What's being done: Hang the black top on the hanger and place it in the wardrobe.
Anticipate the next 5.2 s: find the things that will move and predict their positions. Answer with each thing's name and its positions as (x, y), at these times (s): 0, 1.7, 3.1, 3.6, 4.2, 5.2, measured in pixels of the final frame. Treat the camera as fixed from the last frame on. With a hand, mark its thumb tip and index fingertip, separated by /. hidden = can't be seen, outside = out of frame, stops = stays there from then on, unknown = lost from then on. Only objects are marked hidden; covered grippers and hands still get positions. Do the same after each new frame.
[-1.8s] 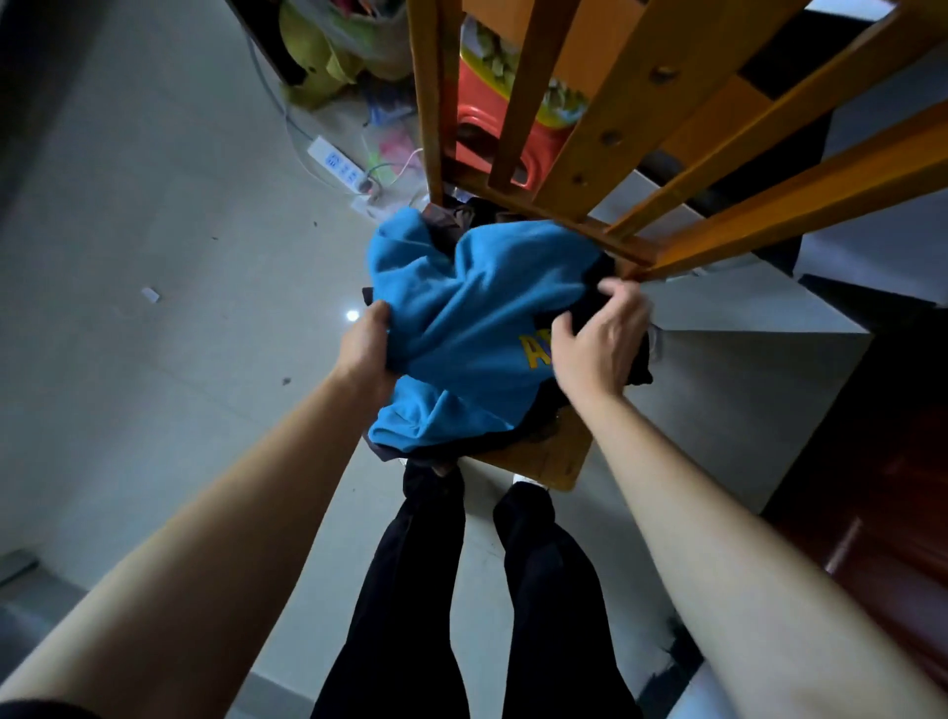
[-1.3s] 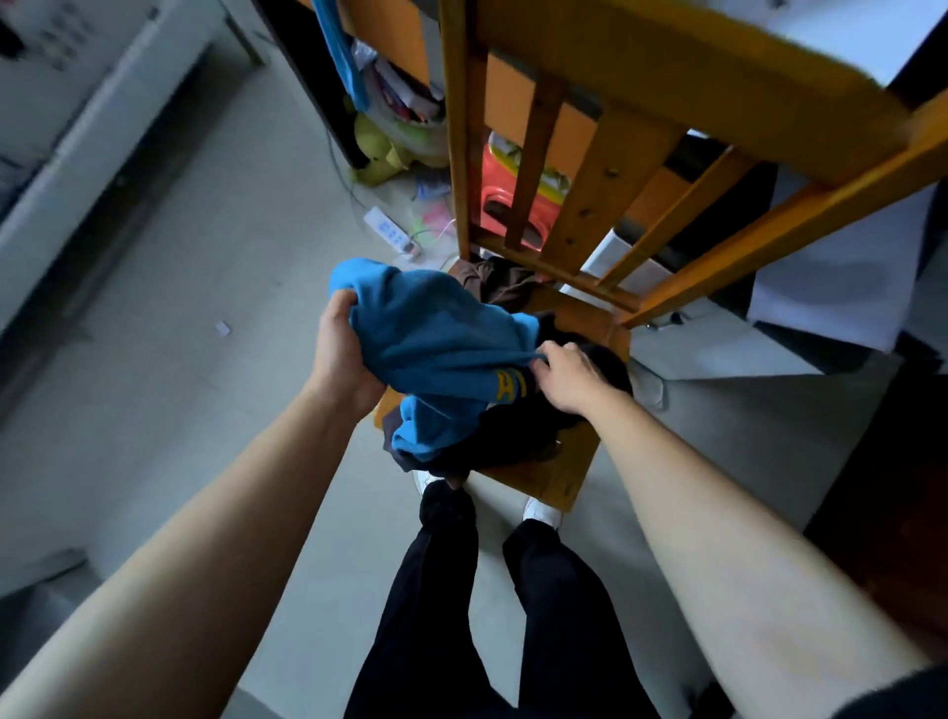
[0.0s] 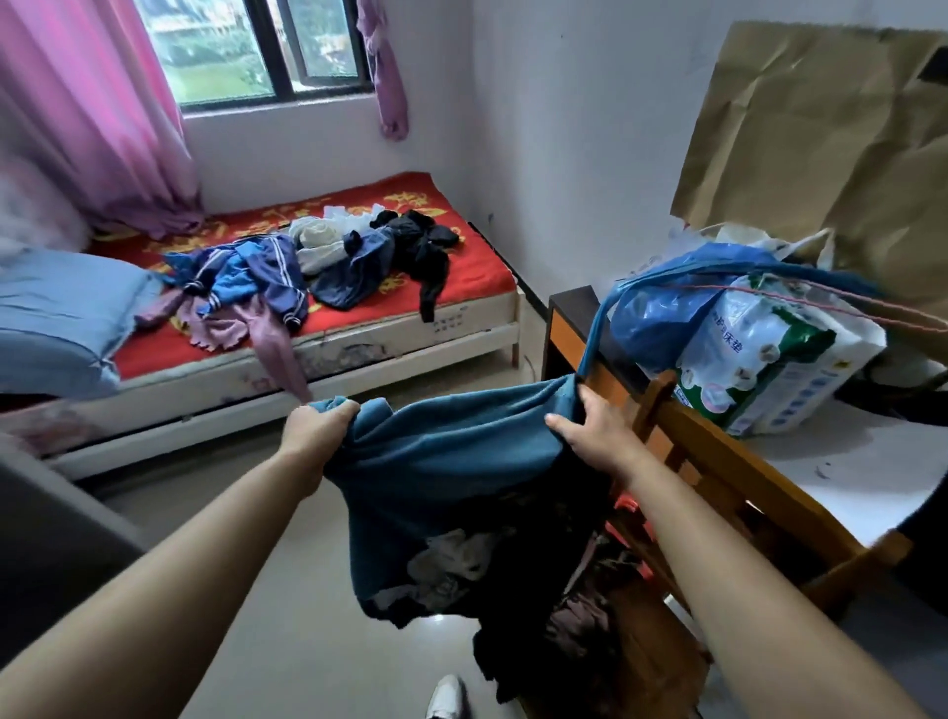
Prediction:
black and blue printed top: (467, 504) (64, 386) outside outside outside outside
left hand: (359, 410)/(358, 418) outside outside outside outside outside
right hand: (546, 416)/(561, 393) (41, 295)/(63, 313) outside outside outside outside

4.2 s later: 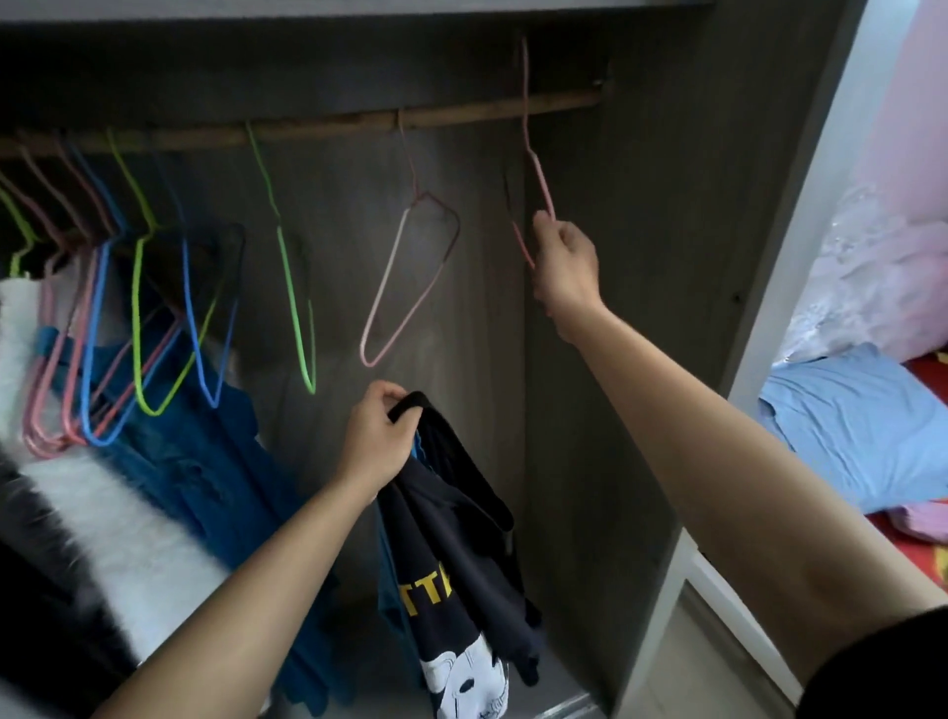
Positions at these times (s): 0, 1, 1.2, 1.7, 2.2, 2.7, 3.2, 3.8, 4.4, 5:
black and blue printed top: (452, 563) (452, 652) (490, 657) outside outside (578, 678) (498, 646) (490, 638) (576, 680) outside
pink hanger: (536, 200) outside (621, 673) (651, 681) (745, 689) (774, 702) (603, 527) (566, 528) (623, 555) (740, 541)
left hand: (414, 406)/(409, 404) (428, 478)/(441, 459) (473, 485)/(493, 466) (539, 519)/(573, 501) (590, 454)/(586, 436) (620, 432)/(570, 496) (478, 392)/(466, 444) (434, 407)/(437, 466) (484, 436)/(467, 498) (468, 445)/(448, 522)
right hand: (537, 213)/(527, 244) (622, 637)/(602, 665) (606, 596)/(591, 613) (618, 595)/(610, 624) (688, 528)/(657, 568) (705, 511)/(693, 552) (680, 624)/(666, 643) (663, 677)/(645, 691) (739, 556)/(742, 603) (775, 514)/(784, 545)

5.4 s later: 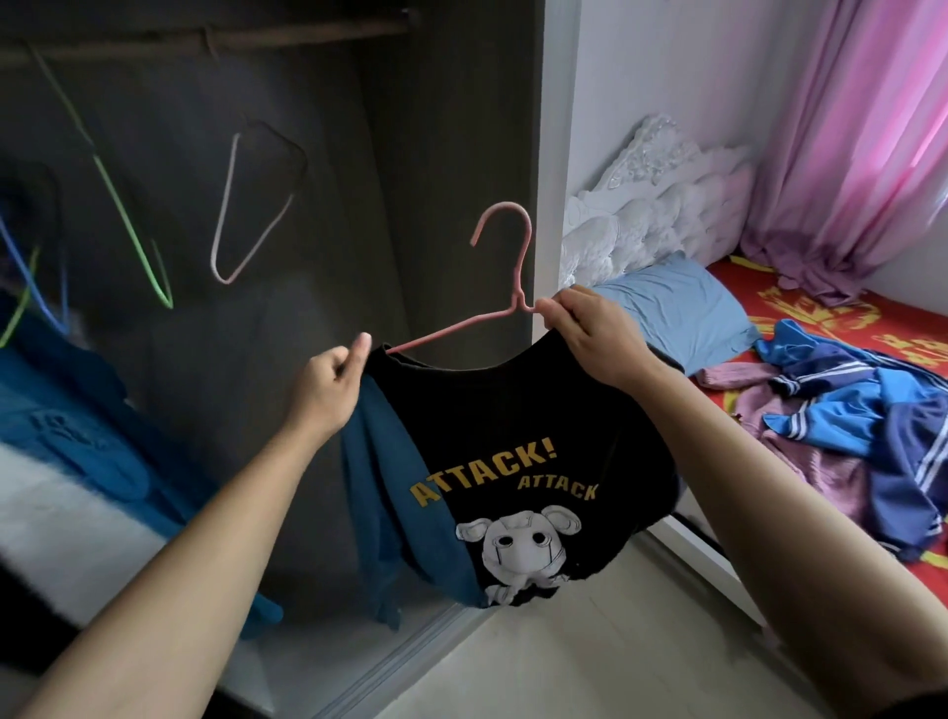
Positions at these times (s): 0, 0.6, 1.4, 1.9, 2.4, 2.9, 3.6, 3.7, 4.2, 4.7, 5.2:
black and blue printed top: (496, 467) (495, 458) (461, 468) (431, 445) (391, 469) (369, 468) (388, 422) (393, 415) (424, 336) (433, 243) (444, 257)
pink hanger: (504, 323) (491, 343) (411, 304) (367, 302) (324, 328) (308, 331) (293, 220) (308, 199) (348, 128) (396, 78) (403, 99)
left hand: (361, 332)/(340, 386) (440, 332)/(446, 328) (352, 340)/(356, 335) (321, 290)/(331, 300) (345, 313)/(349, 336) (344, 318)/(343, 344) (303, 188)/(321, 226) (298, 192)/(311, 214) (355, 181)/(335, 133) (394, 125)/(379, 84) (390, 147)/(383, 107)
right hand: (541, 300)/(550, 330) (513, 336)/(539, 354) (525, 306)/(545, 333) (490, 308)/(493, 332) (490, 359)/(492, 355) (457, 333)/(451, 330) (438, 263)/(452, 284) (446, 239)/(462, 263) (443, 159)/(460, 187) (462, 113)/(466, 140) (456, 142)/(460, 114)

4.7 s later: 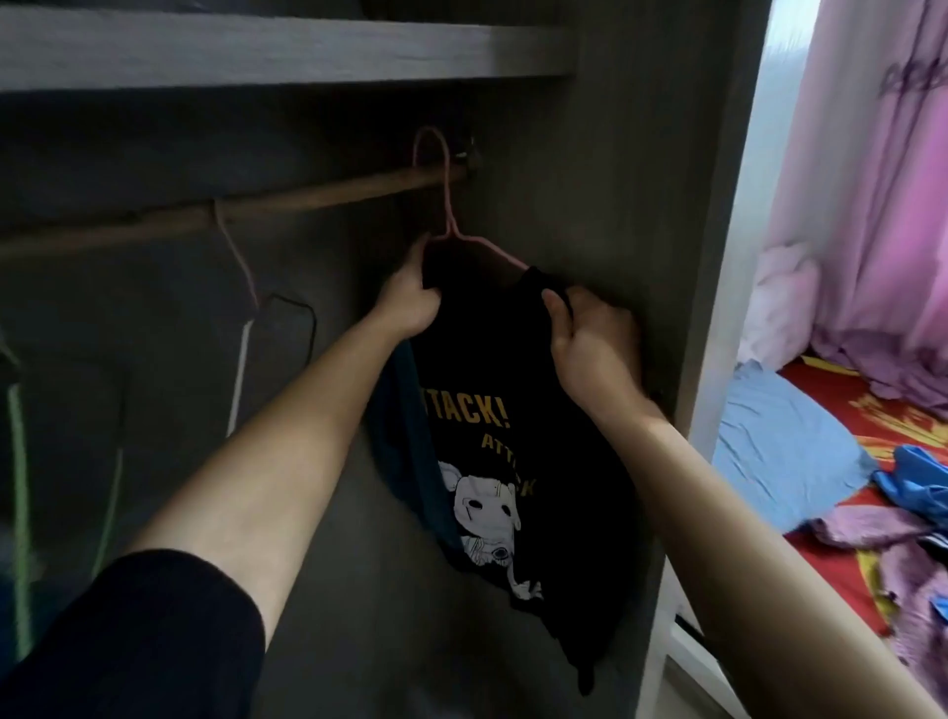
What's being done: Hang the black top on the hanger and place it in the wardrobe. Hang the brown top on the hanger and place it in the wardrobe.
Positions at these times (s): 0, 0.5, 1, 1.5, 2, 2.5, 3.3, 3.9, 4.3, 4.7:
black and blue printed top: (496, 430) (507, 439) (465, 442) (465, 442) hidden hidden hidden hidden hidden hidden
pink hanger: (456, 242) (461, 260) (454, 270) (454, 270) hidden hidden hidden hidden hidden hidden
left hand: (446, 285)/(428, 236) (437, 303)/(430, 256) (413, 322)/(407, 306) (531, 647)/(530, 595) unknown
right hand: (551, 285)/(552, 314) (535, 312)/(538, 274) (526, 371)/(544, 323) outside unknown

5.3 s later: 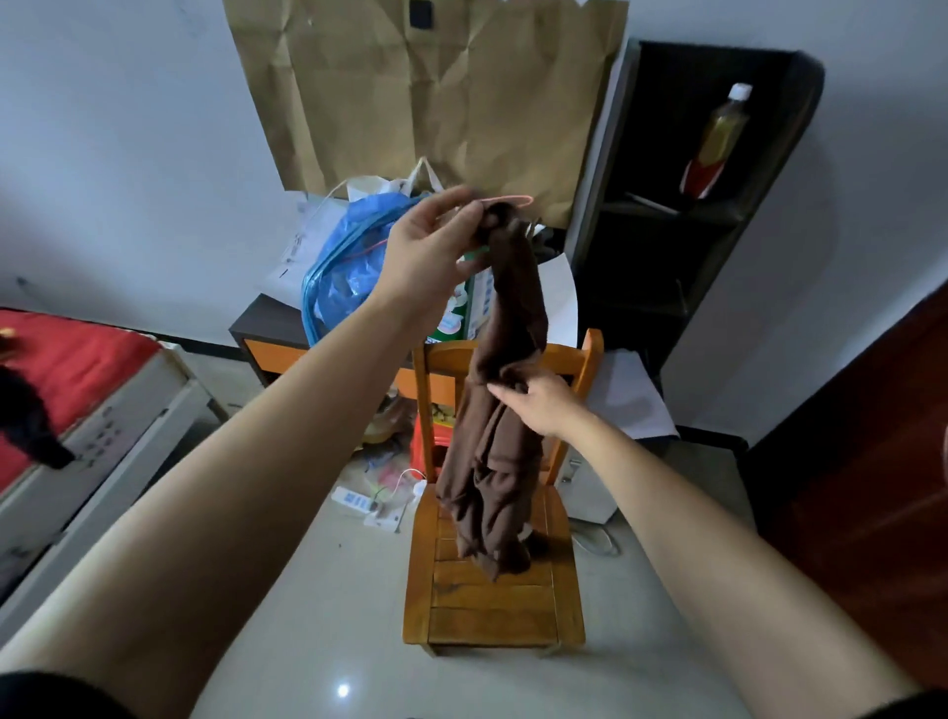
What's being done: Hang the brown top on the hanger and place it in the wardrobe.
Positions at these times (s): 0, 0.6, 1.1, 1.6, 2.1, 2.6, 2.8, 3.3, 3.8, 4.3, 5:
brown top: (496, 422) (500, 399) (448, 445) (394, 425) (464, 396) (461, 448) (409, 436) (321, 423) (191, 522) outside hidden
left hand: (474, 212)/(475, 203) (442, 465)/(446, 459) (447, 357)/(453, 343) (436, 304)/(441, 293) (388, 297)/(384, 311) (387, 310)/(385, 328) (407, 332)/(381, 317) (256, 383)/(238, 357) outside outside unknown
right hand: (487, 382)/(494, 383) (558, 279)/(518, 295) (527, 445)/(545, 399) (407, 438)/(451, 430) (562, 360)/(545, 379) (547, 344)/(544, 369) (469, 338)/(489, 368) (392, 338)/(393, 340) (151, 453)/(163, 435) outside unknown

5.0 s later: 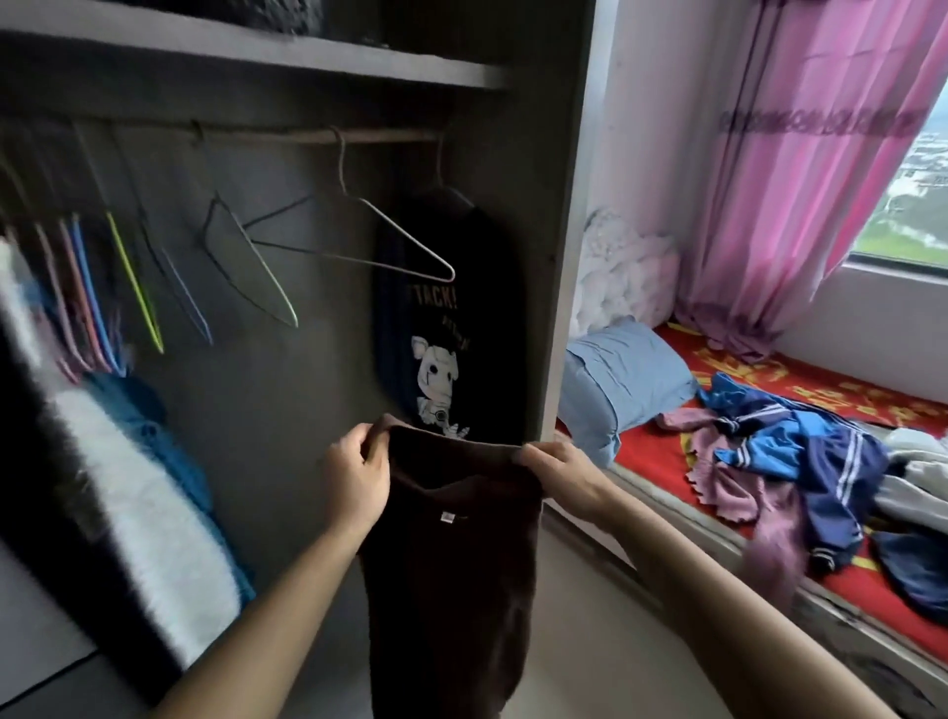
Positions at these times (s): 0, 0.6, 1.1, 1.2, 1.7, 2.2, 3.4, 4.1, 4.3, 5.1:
brown top: (449, 563) (399, 444) (365, 464) (340, 471) (235, 493) (231, 509) (455, 471) (537, 422) (526, 392) (524, 421)
lime green hanger: (133, 282) (133, 282) (133, 282) (133, 282) (128, 273) (212, 311) (519, 464) (554, 417) (566, 396) (578, 401)
left hand: (383, 426)/(394, 450) (340, 357)/(354, 359) (268, 368)/(288, 371) (245, 372)/(262, 375) (151, 401)/(172, 408) (169, 397)/(182, 411) (451, 383)/(454, 382) (535, 358)/(545, 352) (528, 324)/(511, 322) (522, 323)/(527, 330)
right hand: (513, 448)/(523, 484) (439, 258)/(459, 225) (312, 236)/(324, 218) (275, 239)/(289, 219) (114, 273)/(132, 290) (211, 309)/(215, 297) (497, 420)/(497, 444) (541, 357)/(532, 374) (562, 332)/(566, 351) (555, 345)/(564, 365)

